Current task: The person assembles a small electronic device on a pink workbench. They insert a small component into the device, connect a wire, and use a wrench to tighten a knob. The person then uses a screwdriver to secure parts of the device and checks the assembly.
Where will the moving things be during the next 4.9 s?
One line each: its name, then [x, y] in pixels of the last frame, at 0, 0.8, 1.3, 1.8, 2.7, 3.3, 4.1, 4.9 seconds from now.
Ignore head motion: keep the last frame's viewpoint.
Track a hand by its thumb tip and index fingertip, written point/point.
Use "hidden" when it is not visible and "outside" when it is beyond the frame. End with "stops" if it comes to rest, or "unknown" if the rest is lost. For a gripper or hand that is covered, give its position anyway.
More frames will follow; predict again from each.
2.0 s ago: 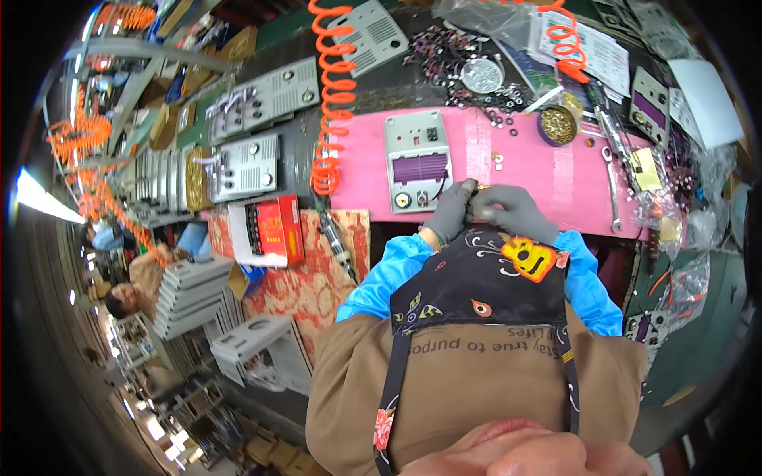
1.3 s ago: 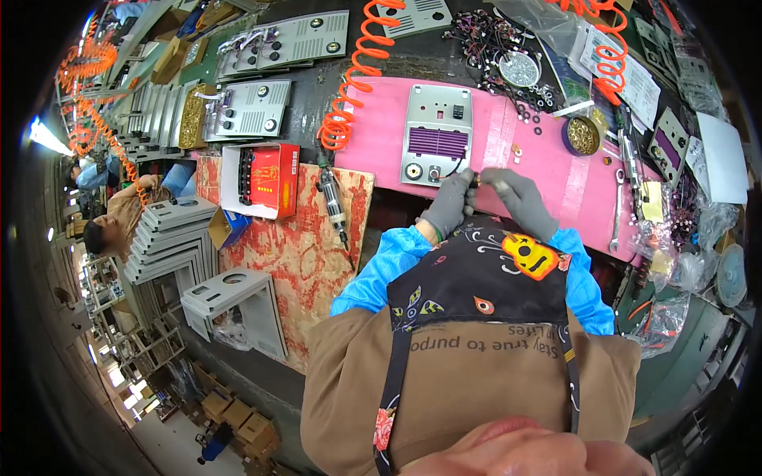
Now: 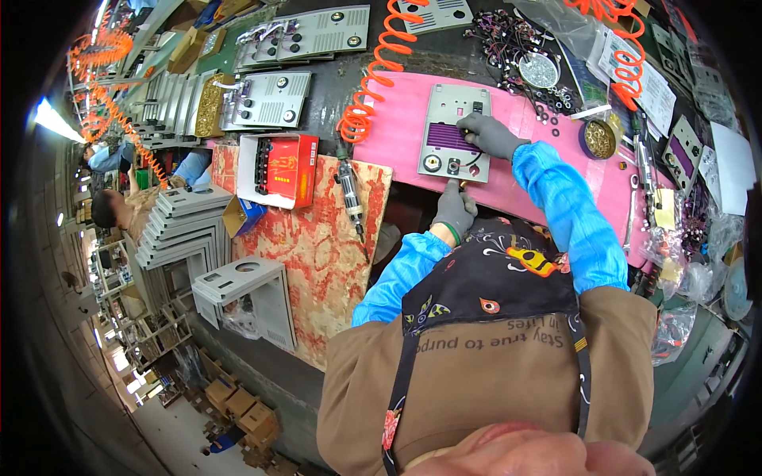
black and brass socket connector: [461, 184] [472, 168] stops
left hand: [452, 175]/[462, 190] [477, 179]/[483, 173] [464, 168]/[474, 164] [457, 157]/[476, 160] [456, 150]/[480, 157] [459, 151]/[480, 159] [458, 150]/[476, 158] [456, 150]/[472, 158]
right hand: [468, 140]/[459, 126] [467, 138]/[459, 123] [471, 132]/[463, 116] [485, 165]/[473, 151] [501, 172]/[491, 155] [483, 169]/[472, 148] [592, 141]/[596, 139] [597, 131]/[598, 131]

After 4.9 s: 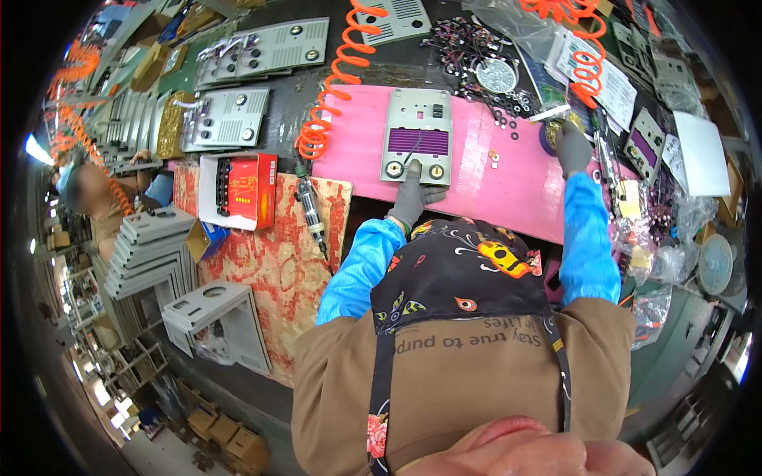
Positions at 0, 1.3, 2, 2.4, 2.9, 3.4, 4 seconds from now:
right hand: [557, 131]/[558, 131] [445, 173]/[427, 152] [434, 170]/[435, 162] [442, 173]/[440, 173] [438, 169]/[438, 161] [452, 176]/[442, 146] [462, 177]/[450, 148]

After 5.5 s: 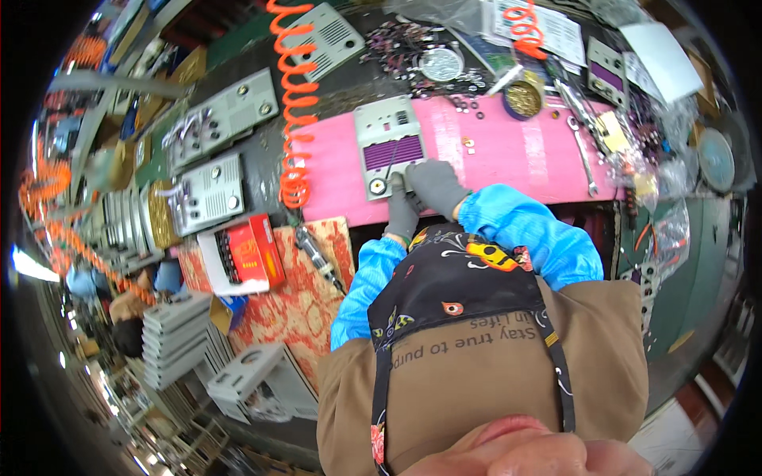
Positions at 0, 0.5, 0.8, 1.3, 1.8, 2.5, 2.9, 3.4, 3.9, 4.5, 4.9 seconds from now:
grey device panel with purple grille: [391, 148] [392, 149] [395, 146] [394, 136] [390, 131] [336, 118] [290, 121] [239, 131] [260, 126] [266, 129] [244, 134]
silver wrench: [583, 156] [581, 146] [575, 155] [485, 187] [480, 165] [464, 139] [438, 137] [419, 131] [398, 153] [450, 153] [431, 149]
black and brass socket connector: hidden [416, 181] [420, 176] [432, 169] [432, 181] [413, 163] [378, 150] [353, 110] [360, 90] [398, 149] [371, 123]
left hand: [391, 175]/[415, 170] [354, 195]/[353, 194] [370, 162]/[366, 166] [369, 158]/[377, 157] [358, 151]/[367, 146] [309, 163]/[313, 145] [274, 171]/[273, 144] [266, 190]/[251, 167] [286, 171]/[268, 175] [268, 200]/[265, 161] [254, 204]/[261, 161]
right hand: [418, 180]/[419, 177] [583, 174]/[588, 168] [576, 175]/[580, 174] [511, 189]/[508, 197] [507, 155]/[503, 151] [488, 127]/[479, 118] [467, 135]/[455, 128] [436, 143]/[431, 152] [407, 179]/[403, 197] [466, 157]/[464, 168] [450, 162]/[450, 179]

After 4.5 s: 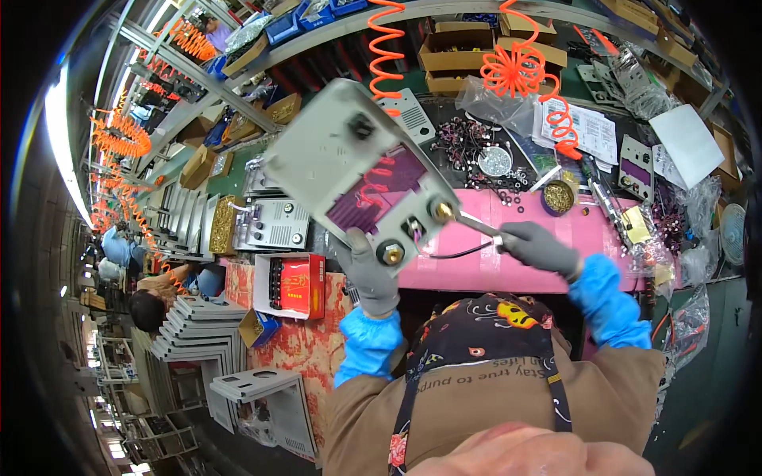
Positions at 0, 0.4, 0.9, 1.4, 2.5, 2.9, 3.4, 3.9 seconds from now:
grey device panel with purple grille: [363, 178] [349, 177] [345, 169] [348, 170] [363, 138] [401, 150] [415, 156] [414, 156]
silver wrench: [482, 227] [467, 220] [479, 208] [480, 211] [457, 217] [467, 221] [503, 231] [484, 231]
black and brass socket connector: [443, 211] [430, 191] [427, 184] [428, 192] [440, 150] [469, 159] [480, 179] [478, 181]
left hand: [347, 229]/[348, 204] [337, 228]/[346, 203] [335, 221]/[333, 199] [325, 216]/[330, 192] [353, 181]/[356, 171] [395, 183]/[395, 179] [399, 188]/[401, 179] [396, 190]/[398, 185]
right hand: [496, 235]/[495, 245] [483, 237]/[482, 251] [494, 223]/[495, 236] [502, 226]/[501, 239] [463, 244]/[443, 244] [468, 243]/[448, 245] [513, 254]/[502, 274] [485, 256]/[472, 274]

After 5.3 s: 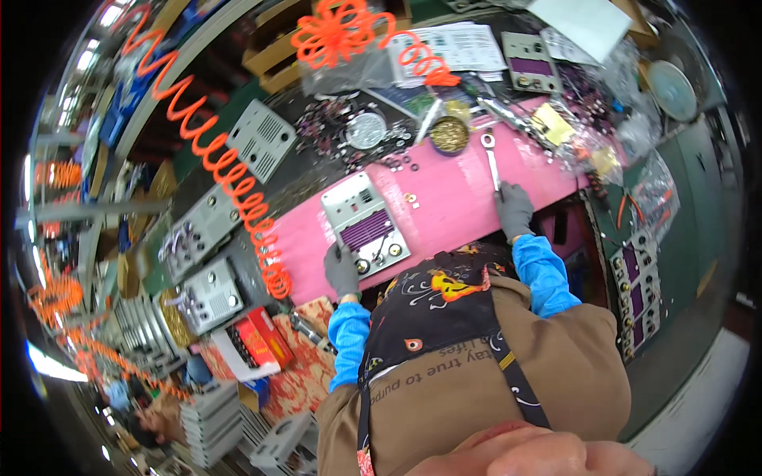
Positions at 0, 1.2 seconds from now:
left hand: [344, 248]/[337, 244] [321, 234]/[329, 233]
right hand: [497, 195]/[504, 186] [521, 108]/[521, 104]

